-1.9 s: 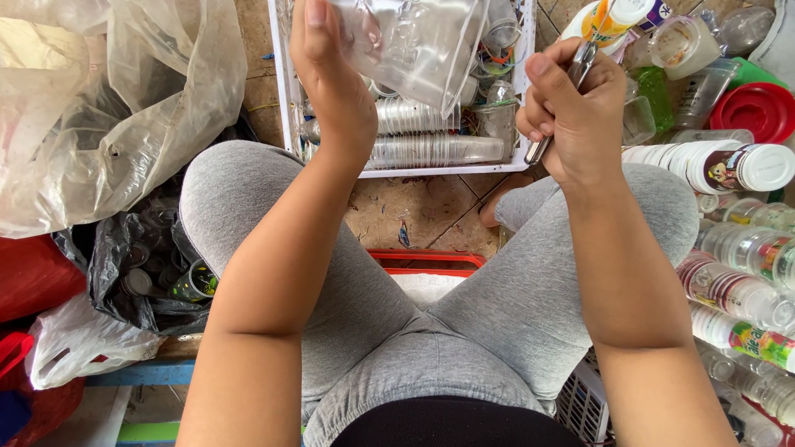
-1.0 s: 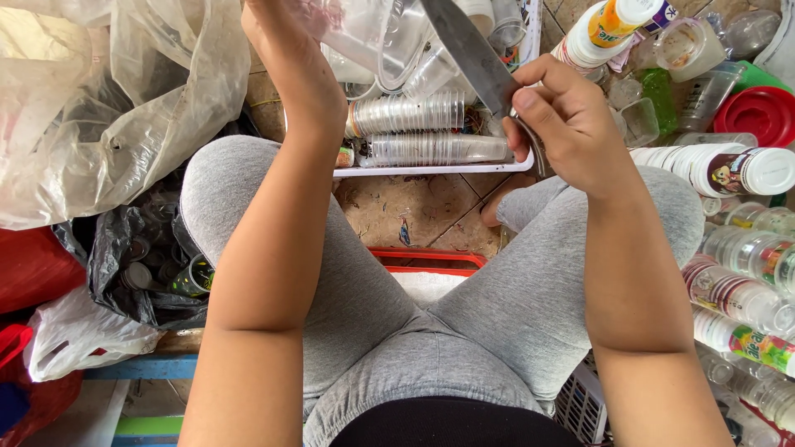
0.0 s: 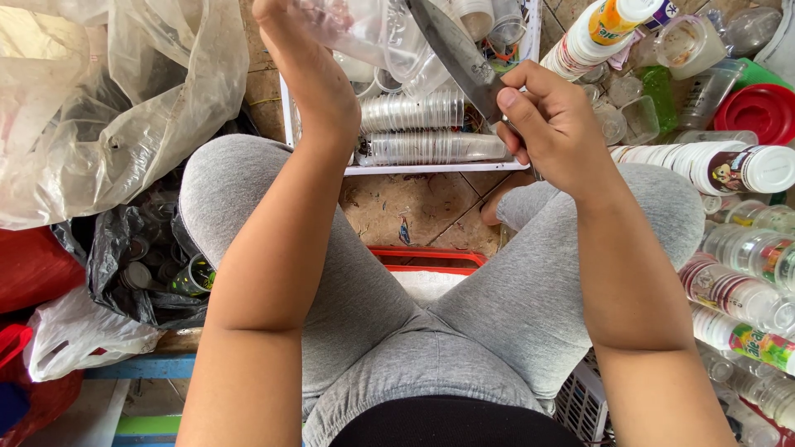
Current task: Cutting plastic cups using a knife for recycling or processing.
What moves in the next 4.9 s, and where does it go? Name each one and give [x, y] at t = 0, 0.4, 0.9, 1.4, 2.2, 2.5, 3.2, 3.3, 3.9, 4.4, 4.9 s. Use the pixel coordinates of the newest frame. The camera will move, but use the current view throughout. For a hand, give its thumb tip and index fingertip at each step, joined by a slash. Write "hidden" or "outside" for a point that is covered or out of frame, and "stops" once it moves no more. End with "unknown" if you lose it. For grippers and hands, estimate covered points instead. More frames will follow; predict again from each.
clear plastic cup: [370, 27] [377, 27] [381, 31] [390, 27] [376, 32] [371, 32] [378, 29] [381, 29] [391, 22] [426, 13] [513, 26]
knife with metal handle: [482, 87] [481, 87] [485, 89] [486, 89] [499, 98] [495, 98] [495, 91] [493, 94] [493, 83] [573, 58] [622, 54]
left hand: [268, 3]/outside outside [304, 2]/[352, 1] [305, 9]/outside outside/[331, 18] outside/[329, 14] outside/[339, 5] outside/[342, 0] outside [382, 6]/[436, 8] [433, 24]/outside
right hand: [504, 98]/[500, 105] [503, 97]/[497, 104] [504, 95]/[497, 105] [507, 101]/[498, 109] [519, 105]/[511, 115] [518, 106]/[508, 115] [517, 98]/[507, 105] [515, 102]/[503, 105] [516, 95]/[509, 105] [574, 68]/[549, 46] [594, 52]/[586, 47]

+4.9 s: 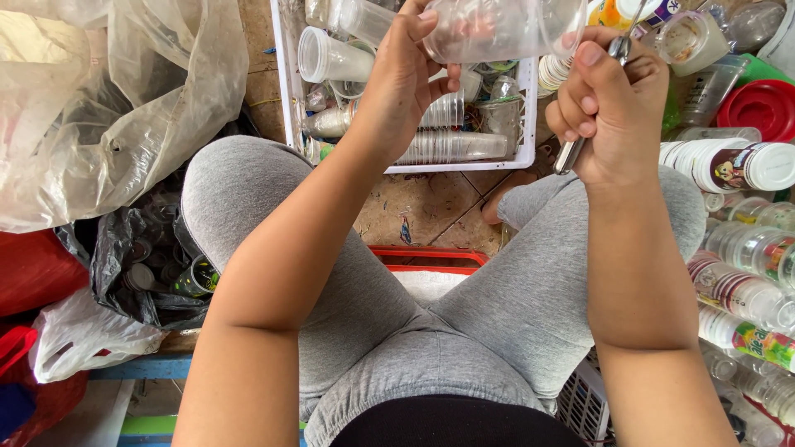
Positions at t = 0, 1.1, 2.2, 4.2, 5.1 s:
clear plastic cup: [507, 25] [507, 41] [497, 47] [364, 26] [372, 28]
knife with metal handle: [616, 52] [624, 51] [596, 57] [473, 105] [471, 102]
left hand: [427, 24]/outside [433, 33]/outside [420, 30]/[469, 22] outside [292, 4]/outside
right hand: [589, 51]/[580, 45] [589, 52]/[590, 54] [571, 71]/[562, 54] [494, 120]/[493, 138] [493, 118]/[492, 135]

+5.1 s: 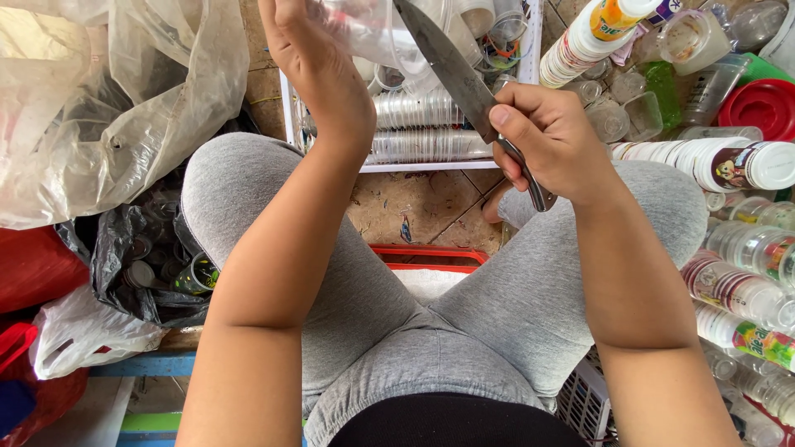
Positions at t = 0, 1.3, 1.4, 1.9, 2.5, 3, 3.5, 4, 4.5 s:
clear plastic cup: [375, 25] [399, 28] [406, 19] [399, 53] [477, 83] [483, 74] [481, 78] [479, 81] [473, 86]
knife with metal handle: [475, 99] [561, 63] [554, 63] [550, 65] [565, 51] [583, 42] stops
left hand: [295, 0]/outside outside outside [325, 7]/outside [422, 27]/[455, 15] [426, 35]/[465, 28] [421, 31]/[460, 23] [419, 31]/[456, 21] [419, 28]/[450, 12]
right hand: [497, 116]/[495, 133] [583, 57]/[546, 50] [577, 63]/[540, 54] [566, 66]/[537, 59] [536, 101]/[577, 9] [544, 84]/outside [543, 94]/outside [544, 96]/outside [539, 99]/[591, 4]

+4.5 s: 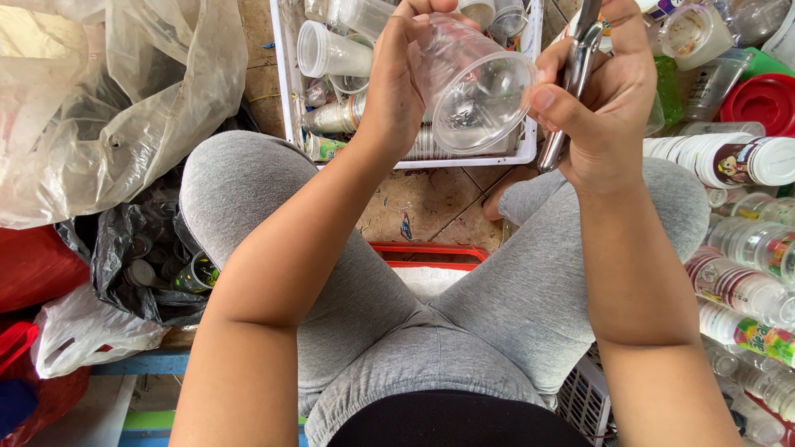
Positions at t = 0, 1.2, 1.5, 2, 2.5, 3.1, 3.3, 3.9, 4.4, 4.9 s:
clear plastic cup: [472, 82] [482, 67] [480, 64] [403, 37] [400, 35] [424, 44] [424, 44] [429, 48] [426, 43] [435, 52]
knife with metal handle: [584, 43] [595, 36] [602, 26] [506, 75] [490, 95] [508, 86] stops
left hand: [418, 24]/[449, 8] [415, 10]/[472, 29] [440, 21]/[478, 26] outside outside outside outside outside outside outside
right hand: [539, 96]/outside [548, 85]/outside [560, 66]/outside [523, 76]/[509, 70] [508, 89]/[490, 98] [525, 79]/[500, 89] [524, 77]/[500, 88] [521, 73]/[499, 91] [528, 69]/[503, 87] [521, 72]/[499, 87]

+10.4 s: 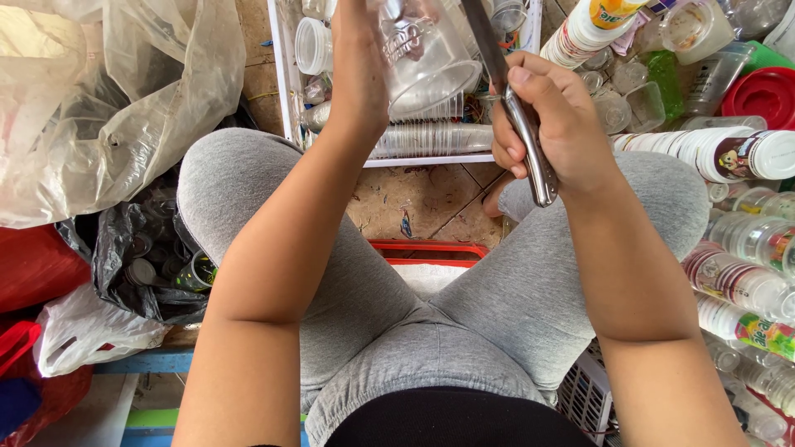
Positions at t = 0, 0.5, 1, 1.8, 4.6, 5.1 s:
clear plastic cup: [425, 55] [423, 69] [447, 79] [442, 76] hidden hidden
knife with metal handle: [504, 82] [502, 88] [530, 87] [525, 83] [480, 86] [479, 88]
left hand: outside outside [429, 12]/[470, 25] [419, 5]/[465, 15] unknown
right hand: [515, 74]/[498, 89] [522, 86]/[507, 104] [490, 133]/[486, 104] [488, 126]/[495, 109] [502, 95]/[481, 101] [496, 91]/[479, 101]

